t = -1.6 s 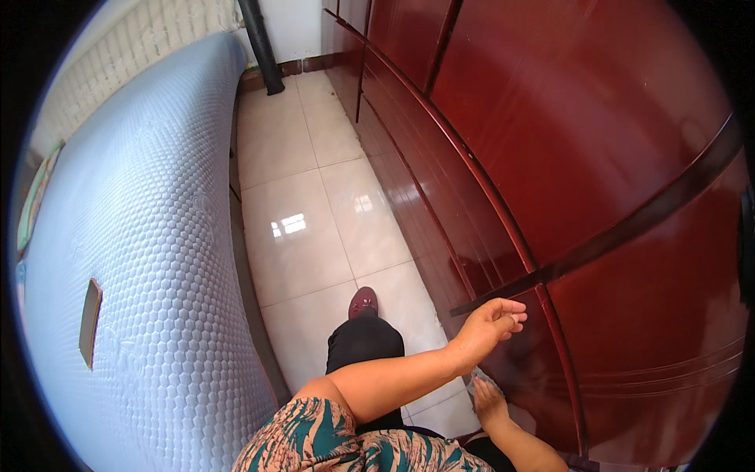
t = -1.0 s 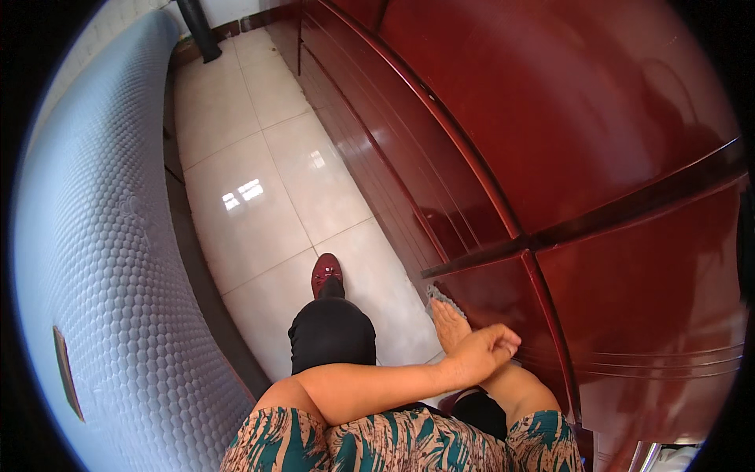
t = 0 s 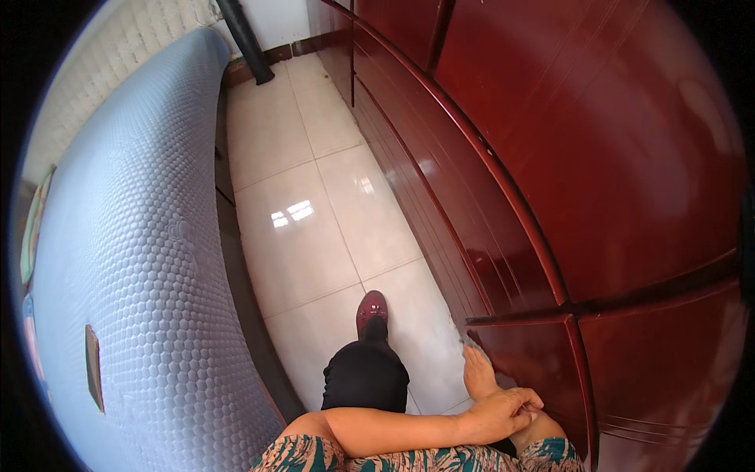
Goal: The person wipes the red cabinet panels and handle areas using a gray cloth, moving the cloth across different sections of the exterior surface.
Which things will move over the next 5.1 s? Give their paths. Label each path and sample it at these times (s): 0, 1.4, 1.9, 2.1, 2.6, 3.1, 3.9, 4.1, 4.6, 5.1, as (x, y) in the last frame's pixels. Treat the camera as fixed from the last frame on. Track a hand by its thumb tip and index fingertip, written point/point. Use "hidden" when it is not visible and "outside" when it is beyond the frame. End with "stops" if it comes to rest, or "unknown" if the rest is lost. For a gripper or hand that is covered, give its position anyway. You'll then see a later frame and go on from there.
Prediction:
gray cloth: (470, 343) (561, 366) (530, 331) (528, 396) (557, 430) (496, 334) (485, 347) (488, 340) (534, 326) (528, 401)
left hand: (531, 416)/(536, 405) (504, 304)/(508, 286) (508, 296)/(509, 279) (511, 299)/(512, 281) (518, 316)/(522, 299) (507, 301)/(511, 284) (516, 311)/(522, 296) (516, 307)/(521, 293) (517, 300)/(522, 285) (522, 308)/(525, 293)
right hand: (470, 373)/(467, 355) (548, 387)/(555, 363) (519, 365)/(522, 338) (520, 421)/(522, 398) (546, 447)/(553, 425) (488, 361)/(487, 337) (457, 346)/(452, 325) (468, 350)/(465, 329) (529, 359)/(529, 331) (524, 427)/(526, 405)

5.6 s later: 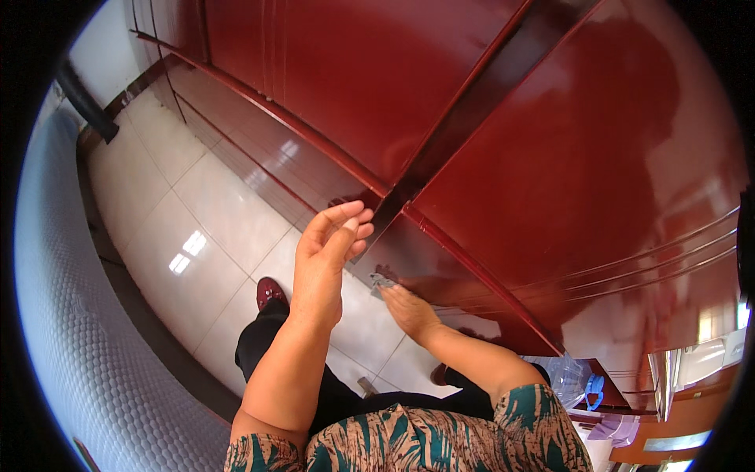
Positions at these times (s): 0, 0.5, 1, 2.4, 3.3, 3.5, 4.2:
gray cloth: (382, 284) (438, 282) (475, 334) (668, 304) (658, 307) (550, 324) hidden
left hand: (349, 224)/(356, 206) (353, 227)/(354, 214) (460, 339)/(472, 320) (499, 301)/(515, 279) (319, 272)/(322, 263) (323, 273)/(326, 264) (331, 285)/(334, 275)
right hand: (394, 309)/(384, 292) (447, 312)/(439, 290) (460, 380)/(481, 354) (639, 312)/(677, 297) (622, 316)/(662, 296) (525, 338)/(545, 320) unknown

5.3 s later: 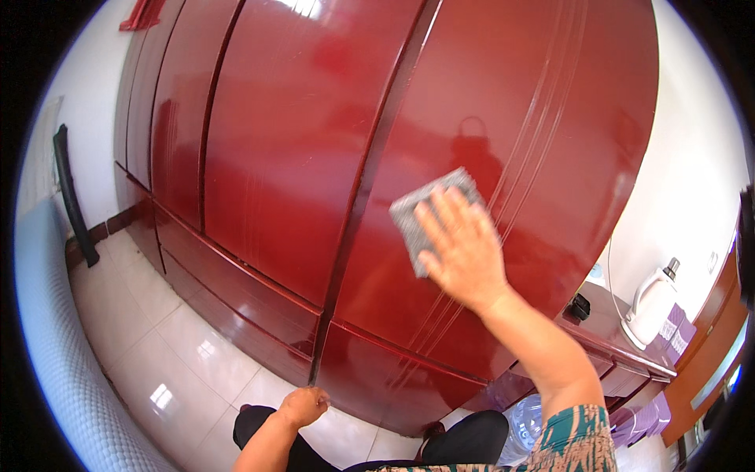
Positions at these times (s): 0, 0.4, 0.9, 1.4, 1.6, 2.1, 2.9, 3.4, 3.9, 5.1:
gray cloth: (434, 217) (376, 308) (457, 104) (378, 305) (389, 223) (410, 164) (394, 197) (352, 309) (546, 188) (385, 411)
left hand: (325, 403)/(323, 398) (324, 402)/(322, 399) (330, 403)/(328, 398) (325, 403)/(322, 398) (320, 405)/(317, 400) (321, 405)/(319, 399) (323, 405)/(321, 399) (322, 405)/(320, 400) (317, 406)/(314, 399) (366, 414)/(376, 412)
right hand: (425, 255)/(423, 207) (382, 336)/(362, 305) (429, 136)/(443, 88) (384, 331)/(363, 299) (386, 265)/(376, 218) (395, 203)/(400, 153) (371, 237)/(377, 185) (355, 335)/(339, 304) (512, 205)/(539, 163) (406, 405)/(389, 403)

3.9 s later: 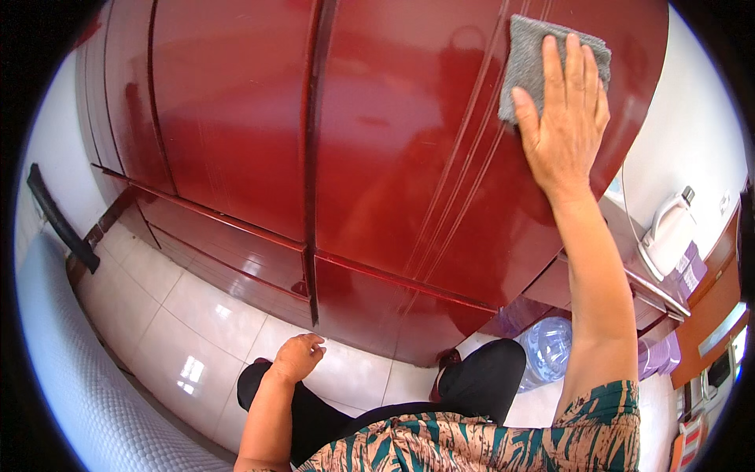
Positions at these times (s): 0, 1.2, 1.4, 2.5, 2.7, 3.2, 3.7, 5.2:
gray cloth: (552, 73) (391, 347) (390, 348) (306, 288) (305, 285) (365, 292) (391, 306) (461, 328)
left hand: (321, 350)/(318, 343) (371, 354)/(383, 349) (374, 353)/(382, 348) (325, 302)/(296, 285) (325, 299)/(293, 281) (386, 306)/(348, 284) (406, 324)/(388, 297) (453, 354)/(468, 332)
right hand: (510, 95)/(539, 43) (413, 340)/(395, 338) (413, 337)/(393, 338) (425, 384)/(426, 372) (426, 385)/(426, 374) (424, 384)/(423, 372) (424, 381)/(422, 370) (482, 338)/(474, 330)

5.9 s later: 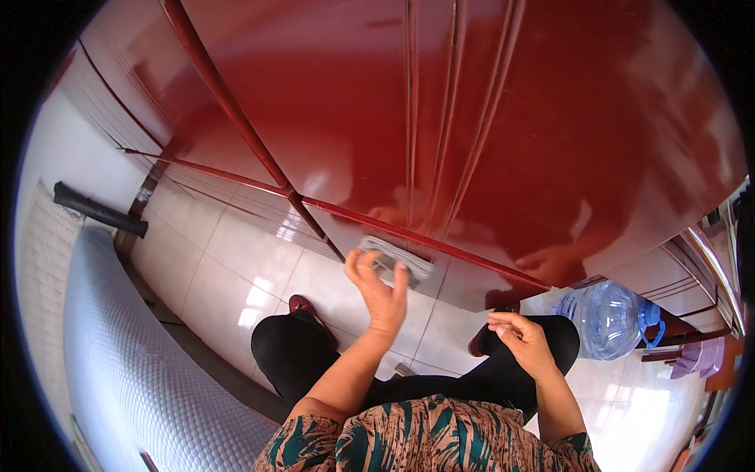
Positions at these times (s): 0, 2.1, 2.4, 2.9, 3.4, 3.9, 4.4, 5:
gray cloth: (394, 260) (382, 269) (428, 290) (439, 290) (480, 307) (447, 279) (465, 278) (368, 256)
left hand: (397, 265)/(377, 252) (264, 238)/(268, 222) (268, 233)/(274, 218) (280, 229)/(288, 216) (276, 228)/(283, 213) (300, 232)/(307, 219) (291, 240)/(297, 225) (285, 230)/(291, 219)
right hand: (497, 329)/(490, 316) (386, 289)/(371, 278) (447, 310)/(427, 301) (459, 312)/(441, 300) (497, 324)/(476, 314) (469, 302)/(441, 289) (479, 301)/(448, 284) (389, 276)/(365, 263)

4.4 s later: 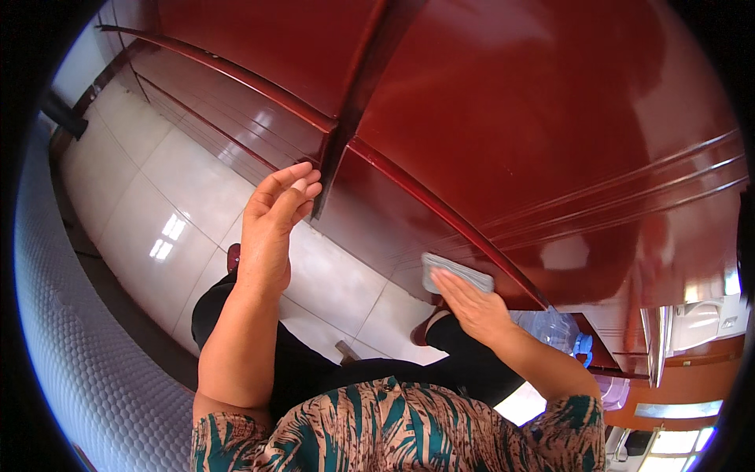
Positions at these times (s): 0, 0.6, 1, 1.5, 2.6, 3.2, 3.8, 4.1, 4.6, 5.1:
gray cloth: (455, 275) (347, 221) (433, 260) (497, 275) (500, 308) (375, 225) (399, 253) (457, 297) (380, 248) (359, 230)
left hand: (302, 186)/(307, 168) (294, 170)/(299, 157) (301, 169)/(306, 157) (318, 184)/(323, 169) (302, 179)/(309, 162) (278, 167)/(286, 151) (281, 157)/(288, 145) (292, 166)/(299, 155) (296, 164)/(304, 152) (291, 157)/(302, 143)
right hand: (461, 300)/(438, 277) (365, 250)/(342, 229) (440, 287)/(418, 263) (481, 290)/(477, 271) (502, 324)/(485, 304) (388, 252)/(362, 230) (408, 280)/(389, 260) (464, 318)/(447, 299) (391, 276)/(374, 257) (343, 251)/(327, 231)

